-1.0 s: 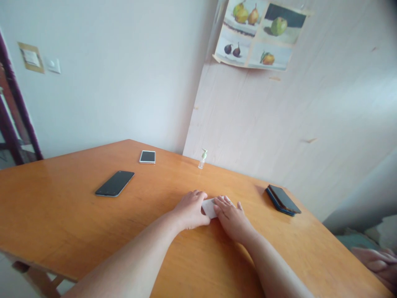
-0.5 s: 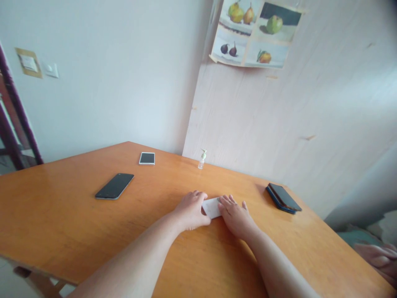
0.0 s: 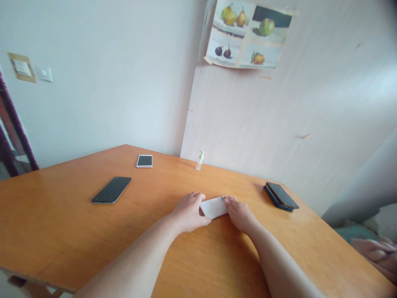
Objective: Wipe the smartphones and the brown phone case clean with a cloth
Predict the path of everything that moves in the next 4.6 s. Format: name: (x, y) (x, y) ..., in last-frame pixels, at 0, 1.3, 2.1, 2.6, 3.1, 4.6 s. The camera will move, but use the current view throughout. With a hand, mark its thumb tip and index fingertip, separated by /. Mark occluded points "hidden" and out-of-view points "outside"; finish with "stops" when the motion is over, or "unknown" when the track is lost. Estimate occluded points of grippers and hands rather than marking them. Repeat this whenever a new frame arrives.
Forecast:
white smartphone: (215, 207) (217, 200) (225, 194) (214, 202) (216, 196) (219, 198)
small gray cloth: (224, 199) (224, 190) (207, 193) (209, 192) (225, 198) (210, 199)
left hand: (208, 220)/(205, 203) (206, 207)/(208, 200) (208, 206)/(209, 201) (208, 206)/(208, 201) (207, 204)/(206, 199) (213, 207)/(209, 201)
right hand: (226, 202)/(223, 198) (228, 200)/(222, 189) (219, 209)/(209, 192) (223, 210)/(214, 189) (227, 211)/(223, 199) (217, 204)/(211, 202)

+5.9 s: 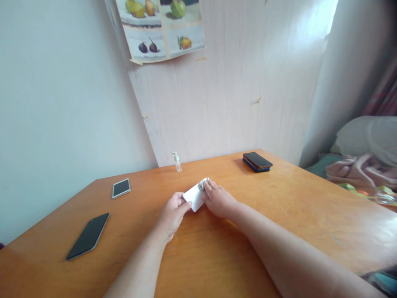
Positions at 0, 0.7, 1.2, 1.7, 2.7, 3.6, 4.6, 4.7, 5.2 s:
small gray cloth: (202, 186) (188, 199) (200, 196) (212, 189) (213, 183) (196, 200) (208, 188) (197, 198) (200, 195)
left hand: (194, 202)/(191, 197) (186, 196)/(187, 197) (188, 195)/(188, 193) (186, 198)/(187, 194) (192, 203)/(193, 194) (194, 204)/(191, 211) stops
right hand: (203, 197)/(201, 184) (195, 211)/(185, 201) (203, 199)/(202, 201) (214, 189)/(213, 188) (213, 181)/(214, 182) (198, 195)/(194, 198) (209, 185)/(203, 184) (200, 193)/(193, 192) (201, 190)/(196, 191)

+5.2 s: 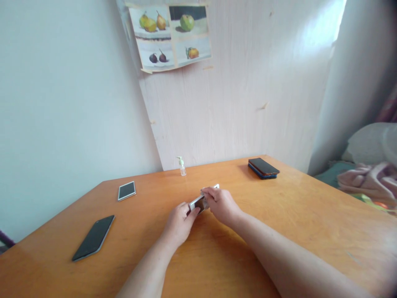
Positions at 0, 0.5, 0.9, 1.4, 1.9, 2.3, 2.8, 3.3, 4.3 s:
white smartphone: (200, 201) (201, 202) (203, 201) (200, 199) (197, 193) (195, 188) (199, 187) (195, 185) (187, 194)
small gray cloth: (205, 201) (207, 200) (213, 192) (215, 196) (215, 189) (206, 196) (213, 187) (201, 207) (204, 205)
left hand: (198, 210)/(196, 217) (199, 209)/(196, 217) (199, 209)/(195, 218) (195, 205)/(197, 208) (191, 201)/(192, 205) (190, 198)/(191, 198) (194, 200)/(195, 203) (193, 200)/(195, 201) (186, 197)/(183, 201)
right hand: (206, 196)/(200, 196) (207, 196)/(201, 194) (213, 189)/(208, 185) (214, 190)/(212, 194) (213, 185)/(213, 189) (206, 190)/(205, 196) (211, 181)/(213, 188) (197, 198)/(201, 207) (200, 190)/(204, 207)

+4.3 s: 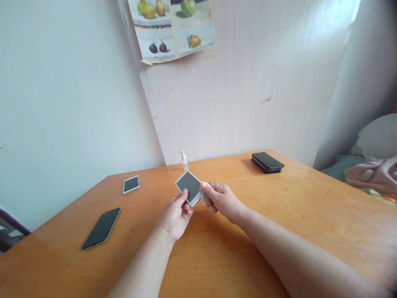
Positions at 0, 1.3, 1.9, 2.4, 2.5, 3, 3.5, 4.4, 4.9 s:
white smartphone: (190, 187) (189, 187) (194, 192) (201, 206) (201, 210) (202, 209) (204, 206) (204, 199) (206, 198)
small gray cloth: (207, 198) (207, 195) (214, 184) (211, 197) (207, 198) (210, 199) (213, 194) hidden hidden
left hand: (189, 191)/(186, 195) (189, 192)/(189, 193) (192, 193)/(191, 199) (200, 203)/(201, 202) (200, 202)/(202, 202) (198, 205)/(199, 205) (207, 221)/(202, 202) (203, 218)/(193, 194) (203, 217)/(193, 193)
right hand: (203, 184)/(207, 200) (201, 185)/(207, 198) (213, 176)/(216, 187) (208, 189)/(209, 191) (207, 196)/(205, 194) (215, 198)/(211, 196) (218, 193)/(214, 194) (202, 211)/(197, 216) (199, 209)/(195, 205)

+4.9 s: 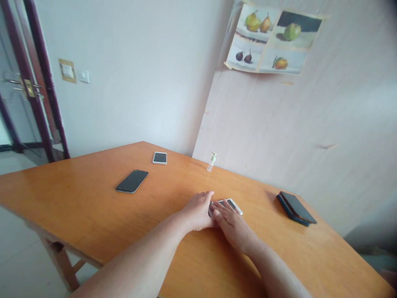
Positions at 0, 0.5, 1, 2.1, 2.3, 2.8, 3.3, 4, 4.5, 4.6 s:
white smartphone: (226, 205) (227, 207) (228, 207) (222, 208) (220, 210) (219, 210) (222, 210) (211, 244) outside outside
small gray cloth: hidden hidden hidden (220, 213) hidden hidden hidden (235, 241) outside outside
left hand: (217, 221)/(214, 193) (217, 220)/(212, 189) (218, 221)/(213, 190) (218, 225)/(217, 211) (219, 223)/(218, 212) (218, 222)/(216, 202) (218, 221)/(211, 211) (196, 271)/(192, 232) outside/(172, 289) outside/(173, 287)
right hand: (217, 212)/(211, 206) (215, 214)/(209, 207) (216, 213)/(210, 206) (221, 208)/(217, 215) (221, 207)/(220, 213) (226, 209)/(221, 207) (230, 209)/(225, 208) (238, 235)/(236, 235) outside/(253, 286) outside/(262, 297)

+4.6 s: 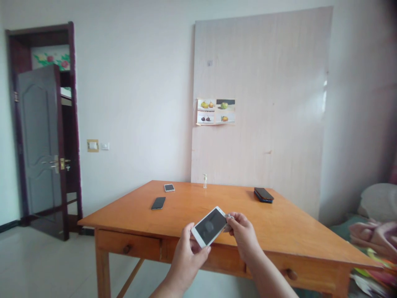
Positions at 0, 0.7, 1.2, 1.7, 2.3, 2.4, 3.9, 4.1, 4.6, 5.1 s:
white smartphone: (210, 227) (207, 241) (202, 235) (197, 231) (199, 230) (197, 231) (205, 227) (200, 241) (200, 241) (202, 233)
small gray cloth: (228, 223) (224, 220) (220, 222) (207, 230) (196, 238) (206, 223) (198, 227) (210, 212) (212, 212) (204, 228)
left hand: (209, 247)/(196, 224) (193, 235)/(202, 241) (205, 260)/(190, 231) (195, 252)/(186, 228) (193, 247)/(185, 227) (193, 250)/(186, 227) (198, 255)/(192, 232) (198, 256)/(191, 233) (199, 255)/(191, 233) (197, 252)/(190, 232)
right hand: (227, 216)/(229, 218) (223, 216)/(225, 217) (217, 217)/(220, 217) (207, 235)/(205, 234) (201, 246)/(193, 238) (207, 236)/(200, 227) (201, 237)/(194, 226) (212, 221)/(206, 213) (213, 222)/(207, 213) (205, 236)/(199, 231)

